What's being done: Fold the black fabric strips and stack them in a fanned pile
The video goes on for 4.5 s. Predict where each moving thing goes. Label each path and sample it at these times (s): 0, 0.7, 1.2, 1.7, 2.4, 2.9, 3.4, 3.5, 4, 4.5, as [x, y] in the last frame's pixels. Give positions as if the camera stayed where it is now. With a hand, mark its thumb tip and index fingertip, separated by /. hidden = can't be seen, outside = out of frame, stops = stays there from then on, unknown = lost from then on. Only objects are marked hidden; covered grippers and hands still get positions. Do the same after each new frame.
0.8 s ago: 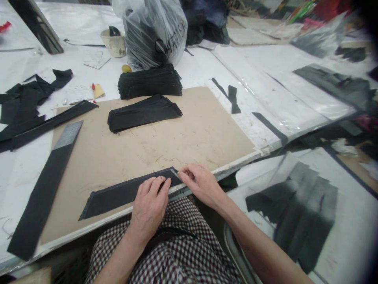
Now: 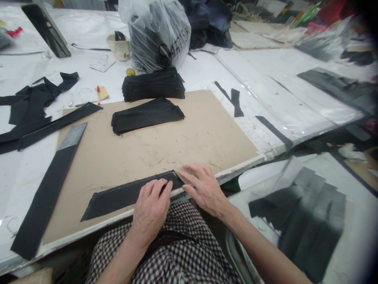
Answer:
black fabric strip: [130, 195] [129, 195] [144, 187] [141, 189] [143, 188] [145, 188] stops
left hand: [166, 195]/[172, 182] [166, 196]/[172, 183] [163, 199]/[174, 191] [78, 219]/[80, 211] [84, 208]/[85, 208] [88, 212]/[84, 200] [91, 221]/[94, 203] [91, 221]/[96, 204] [93, 209]/[95, 195] [97, 211]/[95, 194]
right hand: [183, 188]/[179, 174] [175, 198]/[175, 174] [191, 202]/[189, 189] [123, 215]/[112, 210] [119, 211]/[109, 205] [120, 210]/[104, 201] [116, 210]/[102, 199] stops

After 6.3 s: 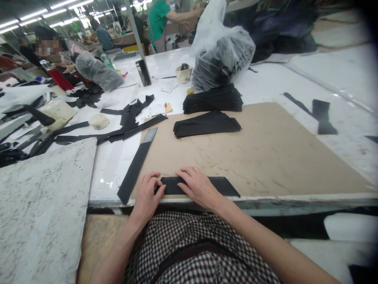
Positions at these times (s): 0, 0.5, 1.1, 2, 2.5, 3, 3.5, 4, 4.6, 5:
black fabric strip: [195, 185] [190, 186] [176, 183] [175, 184] [177, 185] [183, 185] [193, 185] [202, 186] [206, 187] [207, 187]
left hand: [162, 185]/[161, 185] [164, 185]/[161, 184] [160, 179]/[161, 176] [154, 183]/[159, 180] [164, 187]/[167, 181] [168, 185]/[173, 181] [180, 185]/[186, 177] [197, 185]/[203, 177] [200, 189]/[208, 181] [199, 189]/[207, 178]
right hand: [181, 184]/[178, 176] [178, 185]/[175, 180] [175, 182]/[173, 179] [178, 183]/[172, 179] [177, 185]/[172, 180] [189, 182]/[183, 178] [203, 184]/[196, 179] [211, 184]/[206, 179] [222, 188]/[216, 182] [221, 189]/[212, 178]

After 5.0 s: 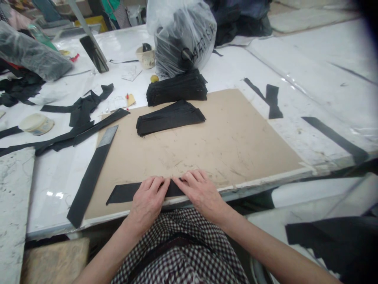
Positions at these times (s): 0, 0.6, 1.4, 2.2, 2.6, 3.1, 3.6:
black fabric strip: [170, 189] [150, 190] [153, 189] [147, 193] [162, 145] [171, 119] [165, 121]
left hand: [162, 191]/[170, 179] [113, 196]/[119, 186] [147, 188]/[150, 185] [125, 196]/[121, 195] [136, 149]/[137, 148] [149, 129]/[155, 122] [188, 117]/[192, 113]
right hand: [183, 188]/[174, 178] [185, 186]/[181, 181] [166, 194]/[157, 182] [170, 189]/[172, 185] [190, 138]/[190, 136] [195, 119]/[197, 111] [197, 119]/[198, 117]

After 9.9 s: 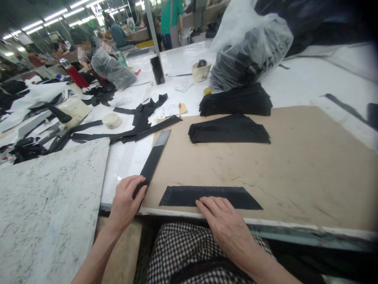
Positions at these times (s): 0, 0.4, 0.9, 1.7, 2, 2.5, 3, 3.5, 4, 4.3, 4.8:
black fabric strip: [210, 196] [209, 197] [203, 190] stops
black strip with grey tip: [152, 163] [150, 169] [146, 168] [194, 225] [211, 239] [201, 208] [196, 200] [197, 198] [203, 197] stops
left hand: [144, 188]/[146, 181] [143, 172]/[144, 175] [138, 167]/[138, 170] [163, 251]/[180, 242] [183, 245]/[179, 233] unknown
right hand: [210, 214]/[198, 202] [198, 195]/[186, 190] [159, 165]/[154, 162] [200, 224]/[186, 215] [257, 242]/[252, 244] [259, 208]/[261, 218] [253, 202]/[262, 210] [252, 201]/[261, 209] [248, 202]/[261, 212] stops

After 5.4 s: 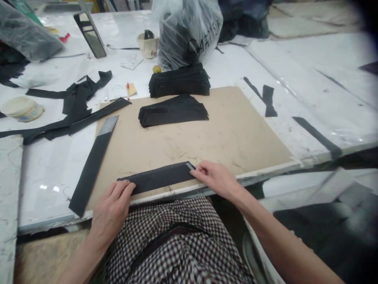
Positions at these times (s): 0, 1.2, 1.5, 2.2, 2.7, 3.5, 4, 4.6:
left hand: [127, 194]/[134, 186] [142, 198]/[149, 187] [146, 196]/[153, 187] [145, 198]/[156, 186] stops
right hand: [193, 171]/[201, 178] [192, 171]/[199, 177] [192, 169]/[201, 178] [193, 170]/[201, 178] [194, 171]/[201, 177] [193, 171]/[201, 177] [194, 172]/[199, 169] [192, 175]/[189, 172]

